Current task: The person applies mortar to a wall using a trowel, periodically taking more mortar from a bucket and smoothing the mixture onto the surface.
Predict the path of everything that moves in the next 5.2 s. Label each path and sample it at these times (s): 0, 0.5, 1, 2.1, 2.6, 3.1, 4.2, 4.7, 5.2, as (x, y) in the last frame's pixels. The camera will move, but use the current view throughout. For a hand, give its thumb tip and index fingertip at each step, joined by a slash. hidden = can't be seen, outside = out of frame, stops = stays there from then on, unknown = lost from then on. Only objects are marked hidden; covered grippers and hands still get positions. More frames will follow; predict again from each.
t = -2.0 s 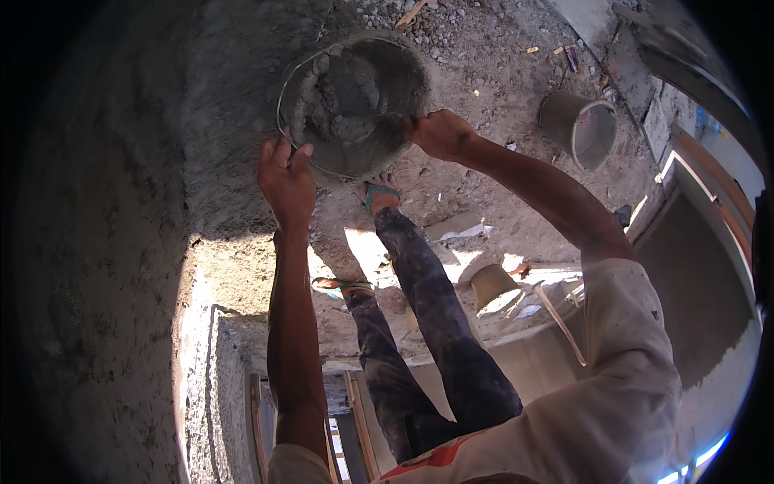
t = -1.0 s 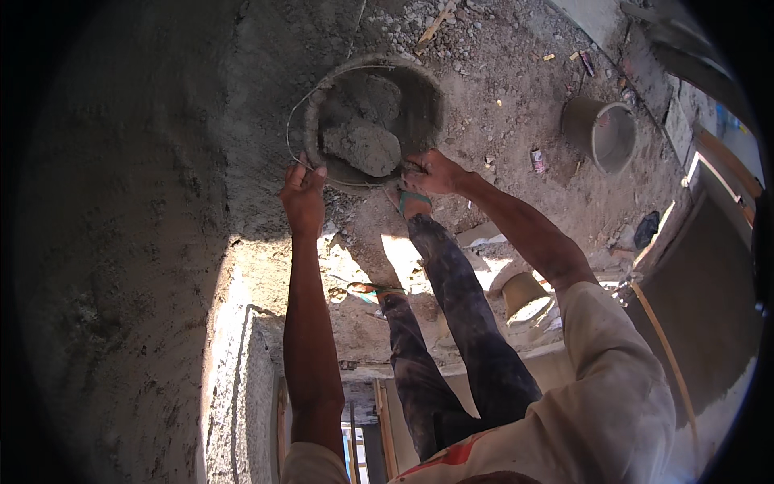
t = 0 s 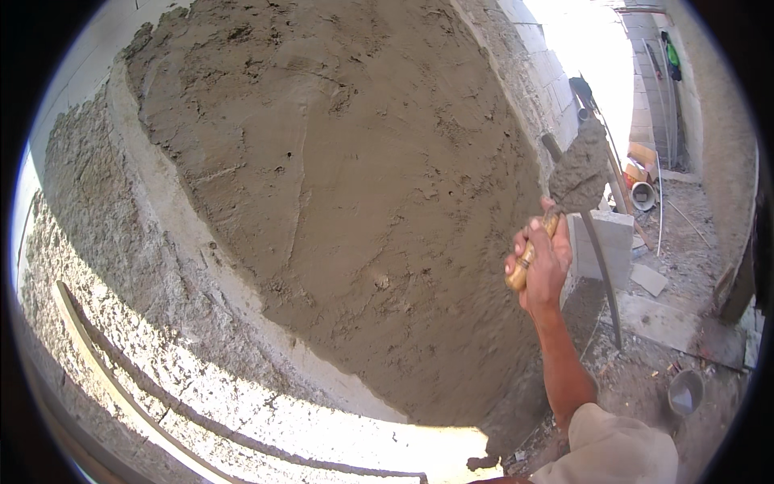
wooden-handled trowel: (571, 191) (206, 127) (244, 143) (258, 68) (292, 51) (557, 365) (651, 420) outside (672, 479)
left hand: (432, 471)/(422, 467) outside (175, 442)/(159, 425) (227, 336)/(197, 336) (226, 333)/(197, 333) (271, 382)/(243, 375) (558, 432)/(552, 432) (607, 409)/(605, 406) (693, 396)/(686, 395)
right hand: (535, 221)/(541, 200) (242, 153)/(243, 147) (279, 146)/(296, 131) (289, 62)/(309, 54) (310, 58)/(332, 69) (563, 376)/(558, 392) (645, 434)/(648, 438) outside (668, 481)/outside

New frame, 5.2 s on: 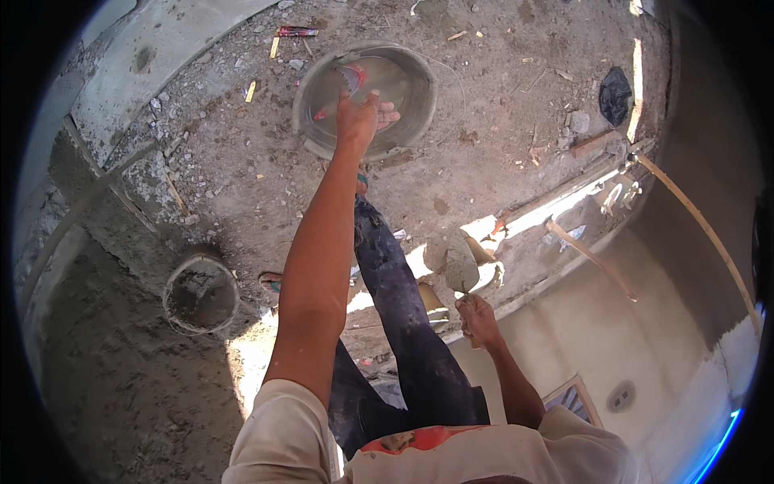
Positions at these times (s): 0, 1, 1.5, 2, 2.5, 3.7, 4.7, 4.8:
wooden-handled trowel: (463, 278) (451, 249) (458, 242) (437, 225) (237, 282) (207, 242) (210, 283) (210, 283)
small plastic cup with red label: (352, 80) (239, 287) (305, 206) (370, 81) (370, 81) hidden hidden hidden
left hand: (377, 93)/(351, 86) (240, 312)/(241, 303) (295, 266)/(285, 254) (326, 280)/(313, 265) (256, 340)/(257, 331) (181, 325)/(187, 312) (189, 330)/(191, 318) (189, 331)/(191, 319)
right hand: (458, 303)/(460, 306) (453, 277)/(457, 277) (464, 275)/(470, 273) (461, 254)/(470, 253) (258, 290)/(250, 276) (219, 243)/(218, 230) (212, 280)/(222, 278) (211, 280)/(221, 279)

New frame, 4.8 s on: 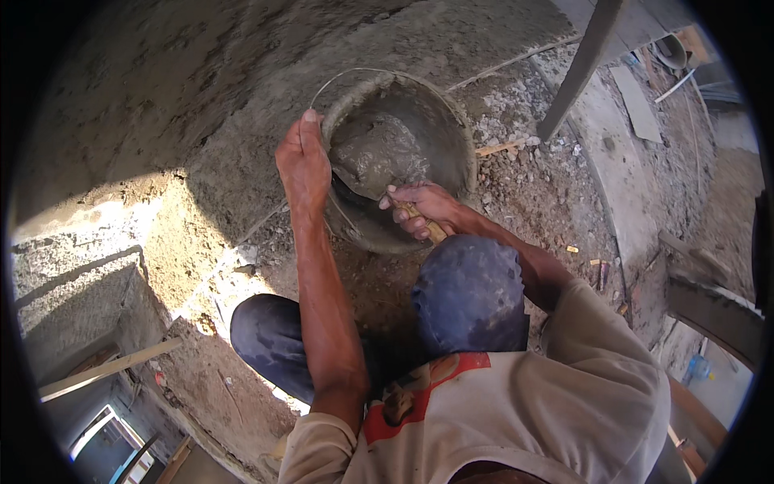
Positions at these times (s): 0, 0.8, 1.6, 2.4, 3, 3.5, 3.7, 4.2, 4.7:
mortar bucket with wire handle: (398, 161) (399, 157) (399, 155) (424, 146) (423, 162) (408, 165) stops
wooden-handled trowel: (380, 184) (428, 130) (421, 140) (420, 169) (430, 169) (388, 187) (398, 165) (406, 175) (410, 126)
left hand: (312, 112)/(325, 125) (314, 115)/(329, 133) (323, 115)/(328, 126) (355, 104)/(356, 109) (358, 109)/(363, 123) (329, 116)/(343, 133) (329, 112)/(344, 127) (334, 112)/(344, 134) (333, 111)/(342, 134)
right hand: (393, 190)/(387, 208) (455, 173)/(460, 162) (463, 169)/(467, 166) (446, 181)/(437, 171) (467, 182)/(467, 177) (398, 198)/(402, 210) (423, 173)/(418, 189) (441, 196)/(435, 185) (462, 150)/(452, 135)

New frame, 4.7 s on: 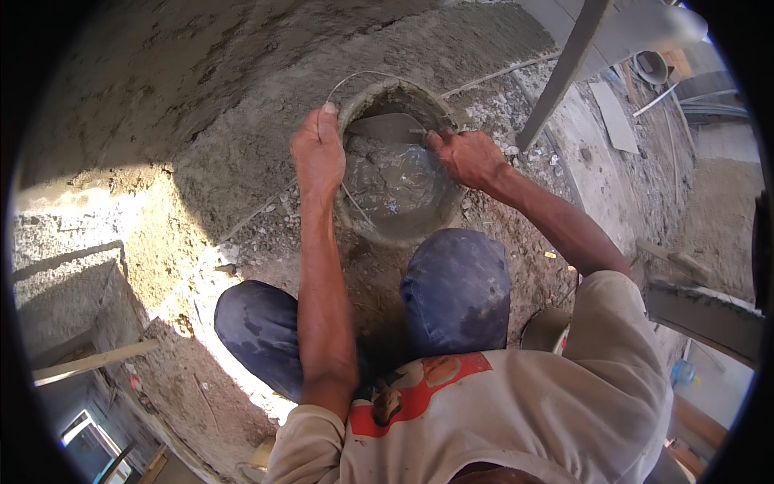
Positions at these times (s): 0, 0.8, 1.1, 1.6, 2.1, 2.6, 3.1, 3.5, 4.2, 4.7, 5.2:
mortar bucket with wire handle: (398, 162) (405, 164) (406, 164) (407, 163) (407, 162) (393, 161) (399, 160) (399, 159) (391, 152) (169, 255) hidden
wooden-handled trowel: (397, 129) (412, 143) (405, 194) (424, 136) (426, 186) (406, 178) (405, 176) (410, 182) (397, 198) (184, 138) hidden
left hand: (327, 107)/(334, 130) (341, 105)/(347, 126) (340, 104)/(346, 129) (346, 105)/(351, 126) (346, 102)/(355, 118) (323, 110)/(338, 120) (333, 108)/(340, 133) (333, 107)/(341, 130) (317, 131)/(328, 156) (115, 337)/(158, 344) unknown
right hand: (445, 154)/(436, 140) (442, 166)/(437, 157) (432, 205)/(436, 203) (446, 155)/(447, 152) (440, 203)/(442, 202) (436, 185)/(425, 172) (441, 186)/(443, 178) (439, 200)/(438, 195) (419, 221)/(418, 204) (423, 152)/(389, 65) unknown

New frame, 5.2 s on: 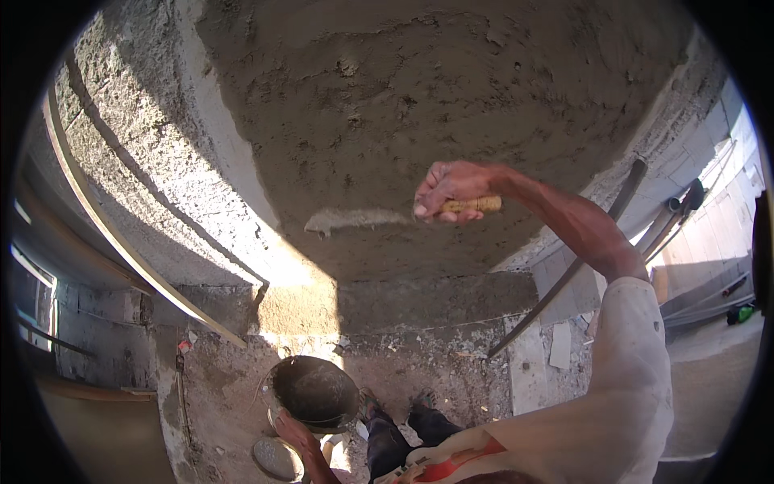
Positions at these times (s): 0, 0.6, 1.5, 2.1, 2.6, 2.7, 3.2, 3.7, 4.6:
mortar bucket with wire handle: (313, 392) (306, 396) (322, 325) (282, 359) (287, 332) (286, 327) (267, 333) (263, 349) (284, 327)
wooden-handled trowel: (373, 218) (349, 331) (338, 355) (335, 104) (328, 316) (330, 324) (281, 313) (281, 179) (313, 236)
left hand: (282, 412)/(290, 415) (279, 412)/(290, 416) (273, 330)/(282, 336) (246, 367)/(255, 373) (247, 327)/(253, 342) (245, 322)/(251, 336) (222, 344)/(228, 350) (231, 347)/(238, 350) (229, 334)/(234, 331)
right hand: (425, 207)/(437, 214) (386, 336)/(382, 320) (362, 352)/(359, 344) (362, 125)/(374, 136) (353, 322)/(352, 316) (349, 331)/(351, 324) (315, 295)/(324, 293) (327, 194)/(336, 186) (345, 213)/(361, 222)

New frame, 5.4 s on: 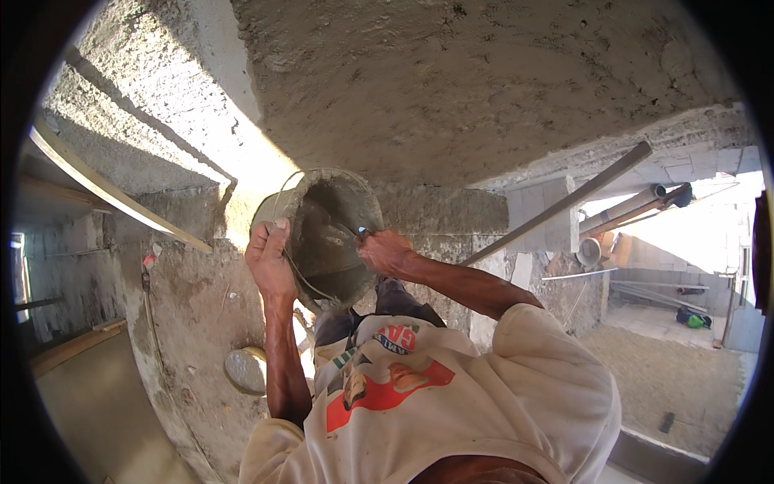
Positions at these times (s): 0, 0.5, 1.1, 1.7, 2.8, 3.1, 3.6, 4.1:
mortar bucket with wire handle: (323, 238) (375, 226) (417, 233) (436, 236) (387, 266) (419, 250) (446, 244) (433, 247)
wooden-handled trowel: (346, 231) (371, 245) (461, 141) (411, 231) (538, 39) (430, 218) (406, 244) (496, 192)
left hand: (281, 220)/(276, 242) (303, 248)/(302, 242) (364, 236)/(370, 240) (388, 221)/(397, 234) (344, 276)/(352, 282) (372, 242)/(374, 254) (412, 219)/(414, 237) (377, 269)/(380, 263)
right hand: (369, 255)/(365, 245) (412, 235)/(407, 226) (503, 156)/(500, 144) (437, 247)/(429, 238) (572, 87)/(568, 89) (446, 228)/(443, 216) (433, 266)/(429, 257) (507, 185)/(504, 186)

